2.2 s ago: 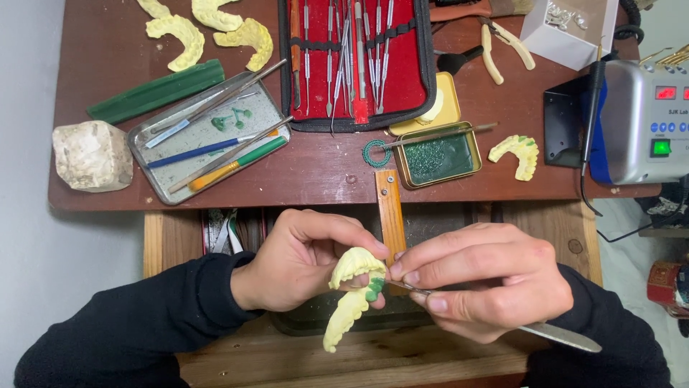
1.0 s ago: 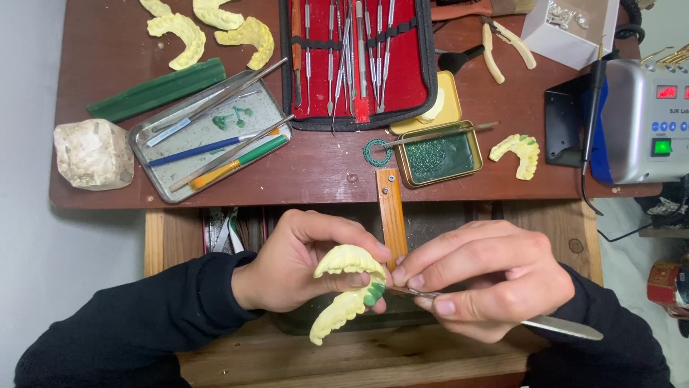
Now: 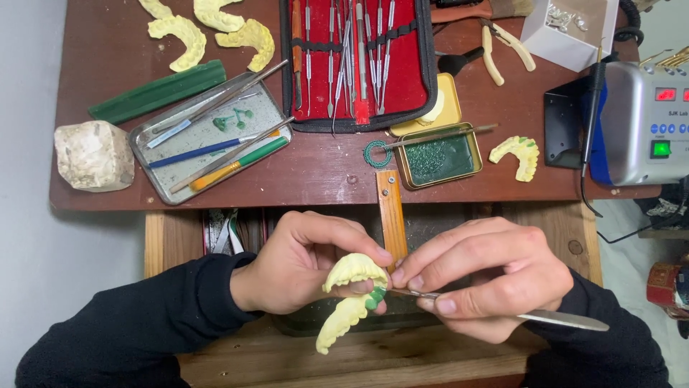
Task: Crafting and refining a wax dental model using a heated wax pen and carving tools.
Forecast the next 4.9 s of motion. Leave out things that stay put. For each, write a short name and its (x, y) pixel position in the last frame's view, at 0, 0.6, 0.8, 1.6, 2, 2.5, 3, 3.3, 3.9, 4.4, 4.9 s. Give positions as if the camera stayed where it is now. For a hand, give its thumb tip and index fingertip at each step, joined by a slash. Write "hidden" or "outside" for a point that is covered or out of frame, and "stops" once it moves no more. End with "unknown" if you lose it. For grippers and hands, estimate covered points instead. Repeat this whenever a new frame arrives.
yellow dental arch model with green wax: (361, 293) (374, 281) (376, 282) (377, 294) (368, 295) (370, 298) (366, 295) (363, 295) (360, 288) (358, 293) (373, 282)
flat-handled steel scalpel: (497, 308) (488, 321) (490, 324) (503, 313) (506, 296) (506, 303) (507, 314) (507, 314) (499, 313) (500, 312) (494, 326)
left hand: (371, 292)/(386, 263) (368, 298)/(364, 257) (367, 296)/(365, 259) (364, 297)/(369, 261) (362, 290)/(376, 254) (363, 294)/(378, 256) (370, 286)/(382, 258) (376, 288)/(384, 259) (371, 288)/(390, 259) (370, 297)/(390, 264) (372, 295)/(360, 262)
right hand: (422, 305)/(443, 308) (410, 300)/(427, 292) (411, 299)/(428, 294) (418, 297)/(445, 299) (426, 292)/(447, 293) (424, 298)/(444, 300) (427, 300)/(447, 305) (430, 294)/(457, 306) (432, 302)/(456, 306) (433, 309)/(453, 310) (416, 296)/(435, 298)

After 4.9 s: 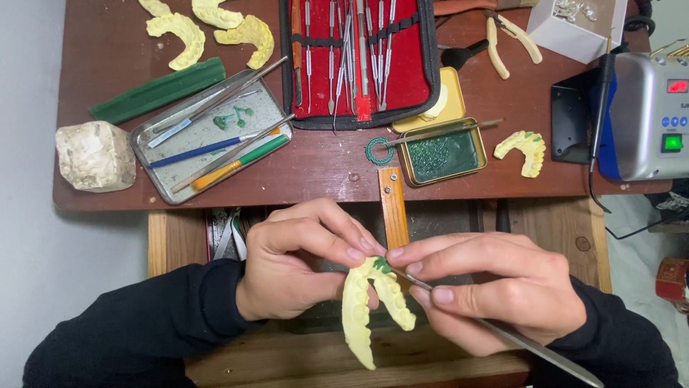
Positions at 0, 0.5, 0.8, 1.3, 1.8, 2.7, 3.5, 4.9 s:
left hand: (372, 296)/(359, 262) (372, 293)/(356, 265) (371, 290)/(358, 266) (369, 293)/(358, 272) (373, 302)/(352, 267) (375, 301)/(350, 268) (374, 298)/(351, 268) (374, 311)/(349, 270)

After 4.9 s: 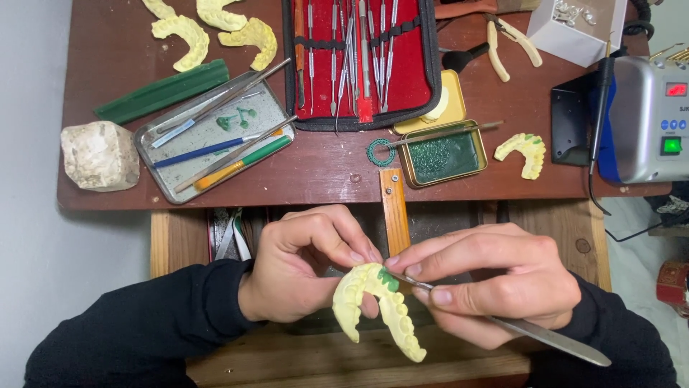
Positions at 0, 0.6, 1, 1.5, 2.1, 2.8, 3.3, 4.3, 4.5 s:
yellow dental arch model with green wax: (375, 287) (372, 298) (371, 300) (373, 299) (371, 298) (368, 296) (356, 279) (349, 290) (347, 292)
flat-handled steel scalpel: (498, 320) (506, 303) (507, 303) (506, 305) (507, 307) (506, 308) (504, 309) (509, 318) (508, 312)
left hand: (375, 309)/(351, 269) (370, 298)/(375, 250) (371, 298)/(375, 255) (370, 299)/(372, 255) (370, 299)/(369, 257) (368, 295)/(368, 256) (371, 281)/(373, 248) (370, 293)/(378, 269) (370, 295)/(376, 270)
right hand: (421, 301)/(437, 303) (430, 303)/(449, 302) (427, 302)/(446, 302) (424, 305)/(443, 304) (422, 305)/(448, 307) (427, 304)/(451, 306) (432, 306)/(452, 307) (433, 313)/(448, 313) (432, 306)/(453, 309)

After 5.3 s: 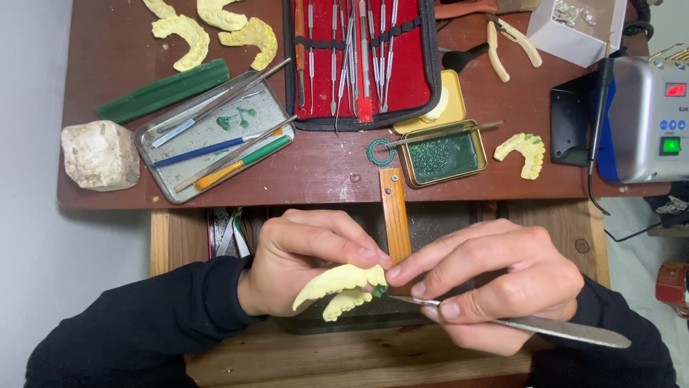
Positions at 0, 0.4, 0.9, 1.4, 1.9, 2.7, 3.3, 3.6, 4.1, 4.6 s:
yellow dental arch model with green wax: (347, 286) (374, 264) (394, 307) (396, 294) (385, 260) (379, 250) (382, 268) (381, 274) (363, 267) (364, 284)
flat-handled steel scalpel: (508, 320) (517, 179) (428, 121) (359, 76) stops
small black dusting brush: (463, 56) (463, 56) (463, 56) (466, 58) (469, 60) (467, 108) (468, 221) (498, 91) (509, 91) (511, 93)
left hand: (369, 292)/(375, 261) (394, 269)/(400, 242) (389, 299)/(414, 282) (380, 294)/(405, 266) (372, 268)/(390, 217) (368, 256)/(372, 216) (378, 283)/(377, 248) (376, 286)/(376, 255) (369, 272)/(370, 252) (364, 277)/(371, 268)
right hand: (426, 314)/(449, 317) (437, 141)/(454, 148) (359, 40)/(365, 44) (377, 32)/(365, 28) (473, 73)/(502, 69) (485, 139)/(505, 125) (447, 235)/(473, 239) (512, 92)/(521, 96) (528, 84)/(540, 86) (389, 264)/(395, 250)

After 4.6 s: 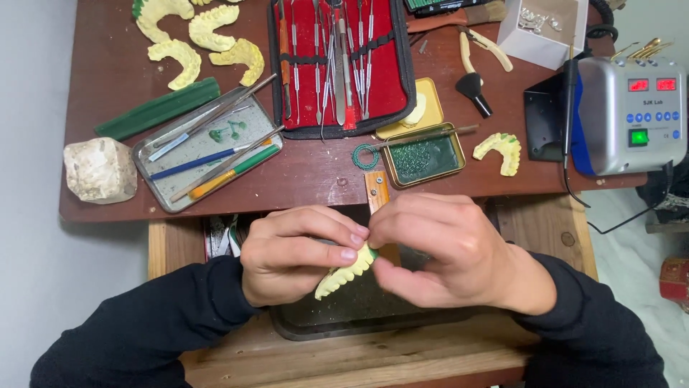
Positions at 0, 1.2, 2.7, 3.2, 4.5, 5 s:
yellow dental arch model with green wax: (347, 272) (351, 276) (373, 263) (382, 277) stops
left hand: (347, 265)/(353, 256) (352, 267)/(357, 258) (370, 256)/(385, 222) (371, 280)/(386, 250) (371, 277)/(387, 246) (372, 275)/(387, 244)
right hand: (369, 252)/(374, 239) (375, 249)/(376, 251) (392, 104)/(397, 99) (340, 96)/(341, 98) (350, 64)/(349, 53) (342, 88)/(334, 75)

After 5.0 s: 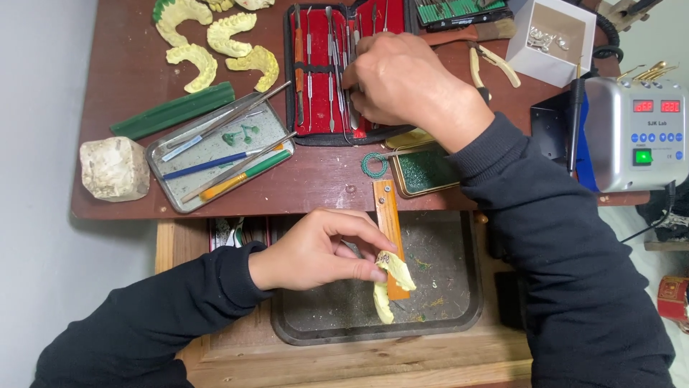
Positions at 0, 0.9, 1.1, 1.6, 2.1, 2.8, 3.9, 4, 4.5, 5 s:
yellow dental arch model with green wax: (390, 279) (389, 277) (389, 276) (387, 273) (376, 255) (370, 255) (364, 261) (365, 264) stops
flat-handled steel scalpel: (351, 102) (333, 89) (331, 89) (325, 89) stops
thin double-ended steel wax carver: hidden hidden hidden hidden hidden hidden (500, 235) (493, 247) (495, 272) (493, 278)
left hand: (380, 281)/(396, 250) (379, 278)/(394, 248) (379, 276)/(394, 248) (378, 276)/(392, 246) (370, 252)/(379, 221) (367, 253)/(376, 219) (361, 251)/(369, 226) (363, 256)/(371, 229) (356, 246)/(372, 221) (357, 254)/(370, 225)
right hand: (354, 96)/(346, 83) (347, 80)/(335, 77) (326, 68)/(314, 70) (363, 81)/(367, 90) (351, 91)/(363, 103) (336, 92)/(330, 88) (432, 250)/(462, 234) (425, 264)/(429, 250) (411, 262)/(426, 265) (407, 265)/(427, 266)

